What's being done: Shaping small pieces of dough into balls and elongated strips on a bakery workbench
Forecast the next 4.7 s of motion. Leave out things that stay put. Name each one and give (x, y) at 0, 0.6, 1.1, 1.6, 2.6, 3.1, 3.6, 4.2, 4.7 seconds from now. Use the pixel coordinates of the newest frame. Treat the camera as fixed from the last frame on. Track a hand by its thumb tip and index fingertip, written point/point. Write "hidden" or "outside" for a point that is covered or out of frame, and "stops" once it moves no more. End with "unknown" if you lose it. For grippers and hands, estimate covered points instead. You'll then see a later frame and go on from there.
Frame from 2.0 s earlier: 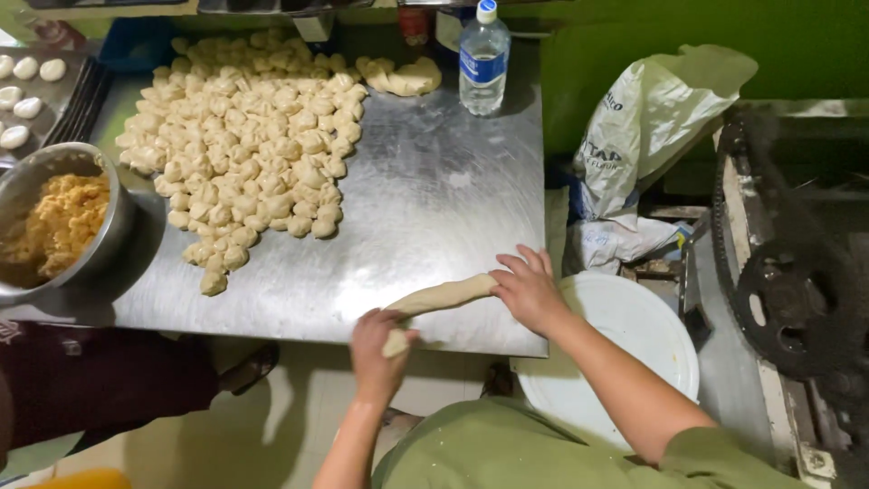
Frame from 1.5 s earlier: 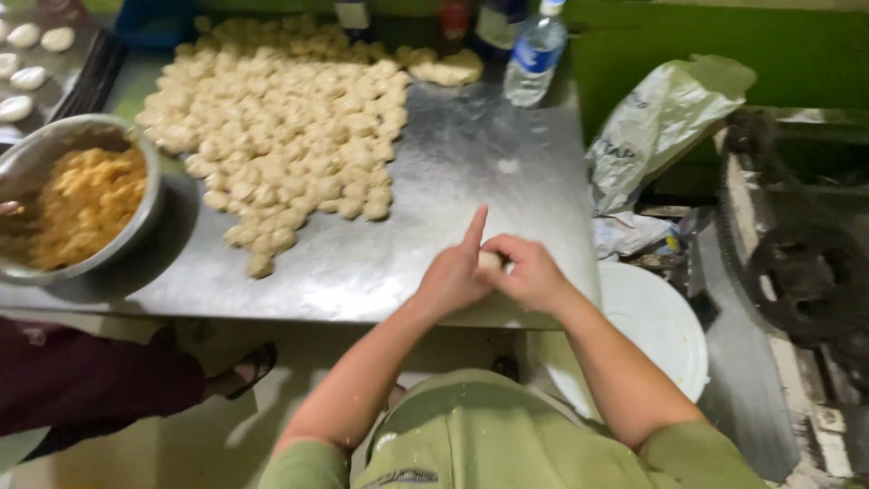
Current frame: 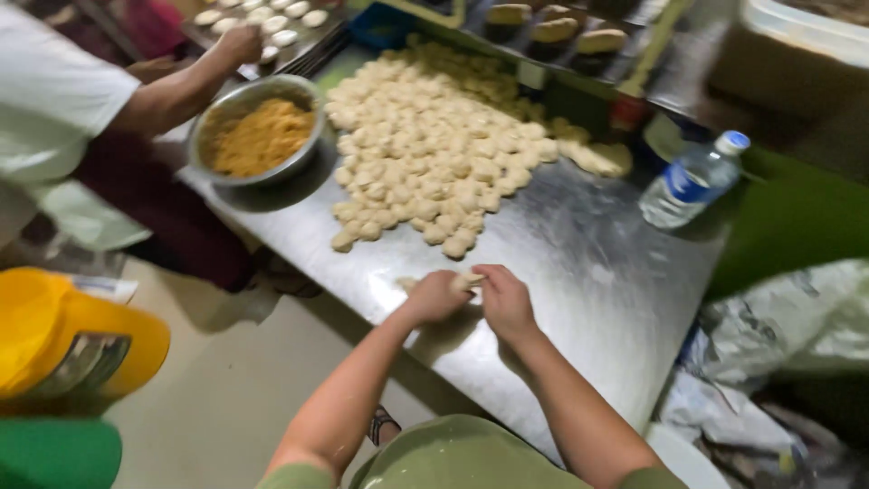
long dough strip: (455, 284) (447, 278) (440, 273) (440, 280) (411, 271) (427, 267) (417, 269) (406, 270) (412, 257)
left hand: (470, 296)/(466, 287) (482, 279)/(454, 269) (444, 294)/(453, 274) (441, 262)/(435, 265) (408, 260)/(404, 264) (426, 281)/(438, 241) (445, 266)/(439, 271) (409, 274)/(419, 247) (410, 251)/(402, 256)
right hand: (480, 281)/(471, 270) (525, 285)/(540, 281) (450, 274)/(448, 261) (399, 320)/(405, 317) (366, 304)/(370, 312) (426, 267)/(426, 254) (426, 268)/(437, 287) (411, 265)/(410, 254) (374, 279)/(384, 291)

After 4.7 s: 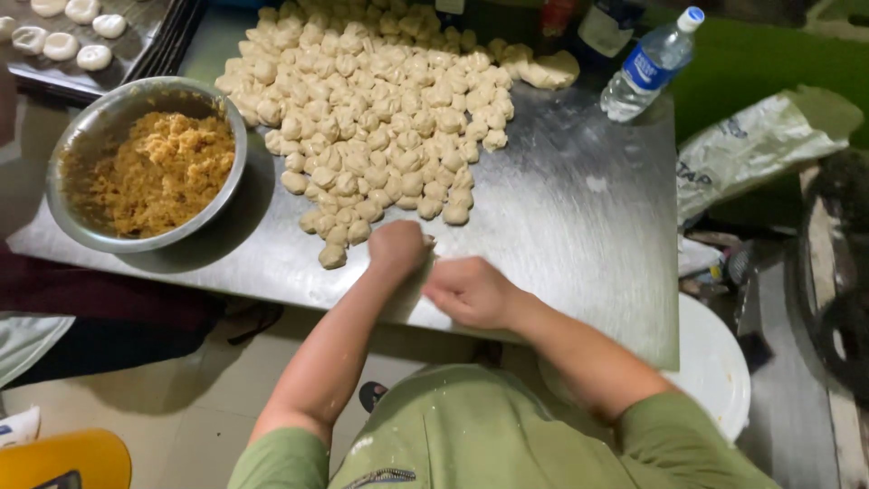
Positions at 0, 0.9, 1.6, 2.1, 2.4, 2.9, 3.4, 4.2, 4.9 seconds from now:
long dough strip: (428, 243) (428, 285) (417, 284) (534, 368) hidden hidden hidden hidden hidden
thick elongated dough piece: (547, 71) (563, 67) (571, 250) (570, 278) (569, 249) (575, 281) (552, 236) (513, 280) (525, 270)
left hand: (426, 238)/(414, 246) (433, 267)/(423, 285) (411, 281)/(408, 264) (542, 350)/(551, 330) (568, 235)/(557, 204) (555, 312)/(548, 276) (521, 234)/(502, 201) (590, 300)/(581, 225) (532, 213)/(529, 215)
right hand: (439, 285)/(450, 291) (574, 73)/(572, 68) (546, 236)/(573, 210) (548, 317)/(553, 277) (568, 253)/(562, 228) (596, 302)/(593, 267) (589, 199)/(606, 174) (583, 266)/(571, 259) (531, 213)/(536, 219)

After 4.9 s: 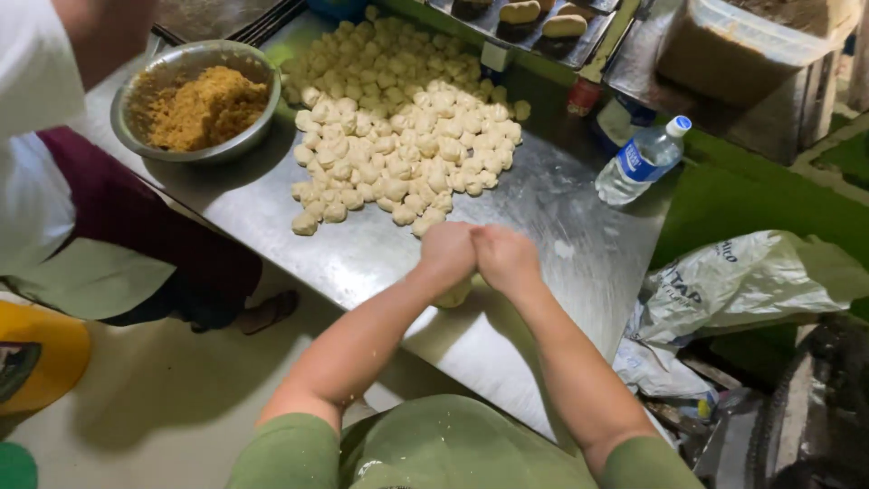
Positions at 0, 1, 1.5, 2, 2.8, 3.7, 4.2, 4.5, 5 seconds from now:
thick elongated dough piece: (455, 291) (408, 274) (426, 262) (408, 268) (386, 257) (395, 267) (396, 251) (390, 249) (380, 246)
left hand: (479, 241)/(478, 243) (430, 216)/(426, 224) (451, 236)/(445, 206) (422, 225)/(409, 217) (404, 211)/(396, 214) (406, 226)/(395, 226) (420, 243)/(423, 232) (424, 216)/(417, 237) (408, 229)/(403, 190)
right hand: (473, 238)/(481, 248) (409, 209)/(421, 236) (441, 214)/(430, 204) (426, 213)/(428, 205) (408, 228)/(409, 235) (411, 234)/(424, 249) (424, 223)/(418, 210) (401, 208)/(414, 230) (396, 212)/(393, 210)

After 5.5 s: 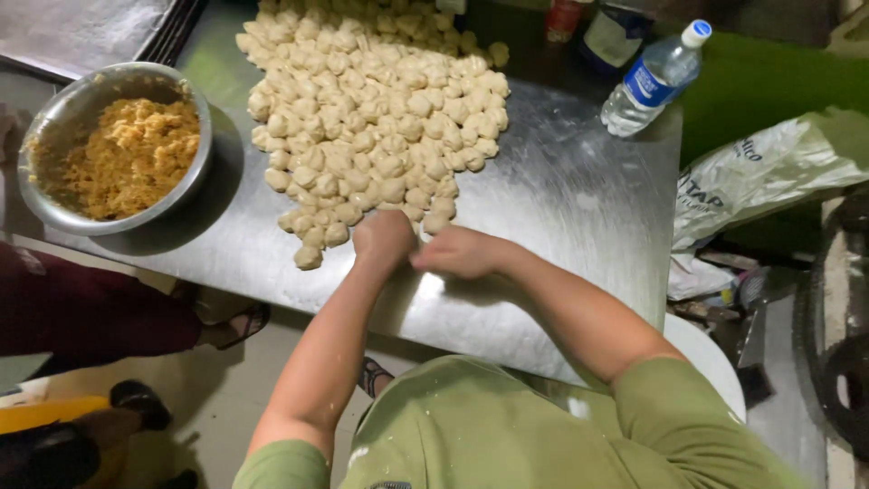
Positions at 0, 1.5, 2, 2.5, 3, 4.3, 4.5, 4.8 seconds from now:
thick elongated dough piece: (411, 254) (391, 276) (404, 273) (425, 310) (414, 286) hidden hidden hidden
small lumpy dough ball: hidden hidden hidden hidden hidden hidden outside (515, 474)
left hand: (410, 232)/(399, 237) (380, 257)/(373, 264) (415, 298)/(390, 231) (436, 318)/(423, 308) (416, 283)/(399, 280) outside outside outside
right hand: (413, 247)/(417, 254) (410, 314)/(400, 319) (415, 258)/(413, 241) (418, 287)/(418, 295) (429, 386)/(450, 384) outside outside (581, 477)/outside

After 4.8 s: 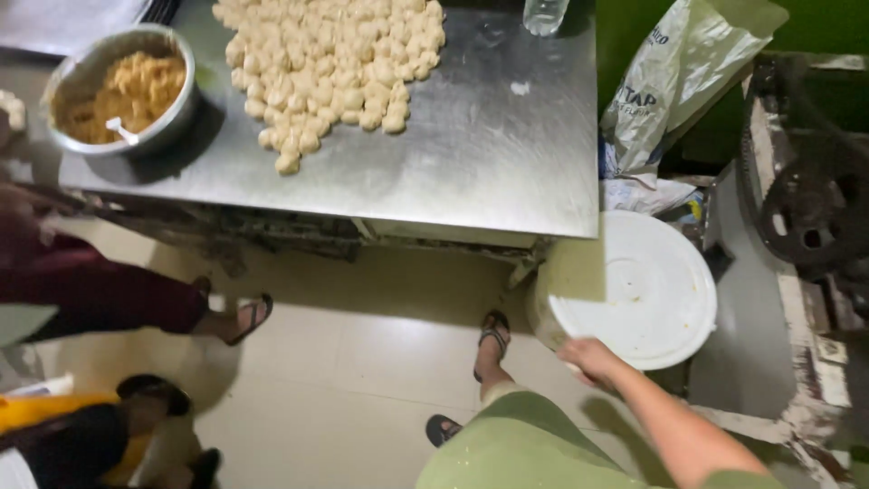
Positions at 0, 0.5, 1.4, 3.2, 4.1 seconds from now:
small lumpy dough ball: (486, 324) (535, 205) (536, 172) stops
left hand: (357, 456)/(331, 447) (393, 280)/(389, 285) (430, 181)/(416, 165) (358, 469)/(345, 423) (409, 475)/(386, 473)
right hand: (557, 345)/(568, 360) (541, 208)/(533, 190) (550, 201)/(567, 159) unknown

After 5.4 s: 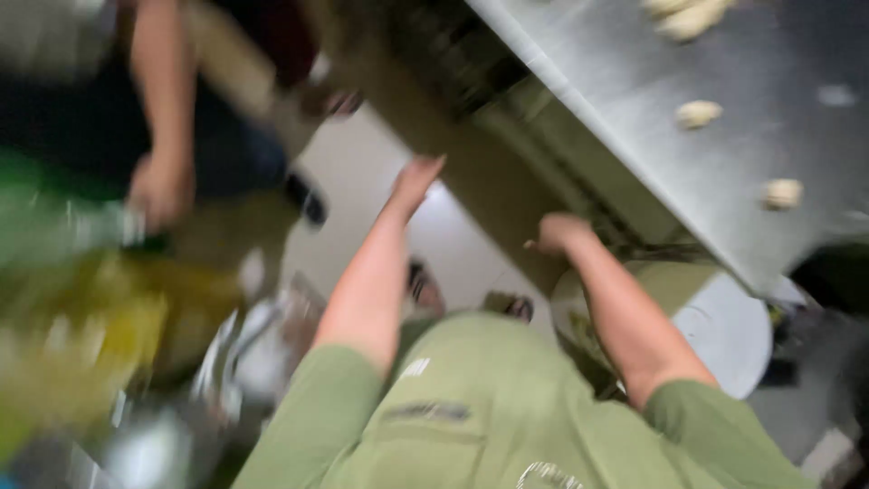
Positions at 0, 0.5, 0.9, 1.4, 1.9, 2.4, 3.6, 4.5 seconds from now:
small round dough ball: (698, 114) (698, 114) (698, 114) (698, 114) (698, 134) hidden hidden hidden
small lumpy dough ball: (781, 194) (781, 194) (781, 194) (769, 201) (749, 208) (691, 97) hidden (682, 94)
left hand: (441, 169)/(433, 177) (341, 24)/(328, 21) outside (640, 158)/(643, 140) (701, 141)/(710, 124) (658, 28)/outside (561, 5)/(556, 5) outside
right hand: (523, 243)/(537, 233) (581, 410)/(576, 423) (605, 330)/(606, 329) (772, 203)/(789, 198) (750, 208)/(766, 198) (695, 101)/(721, 71) (614, 32)/(612, 23) (690, 90)/(688, 85)

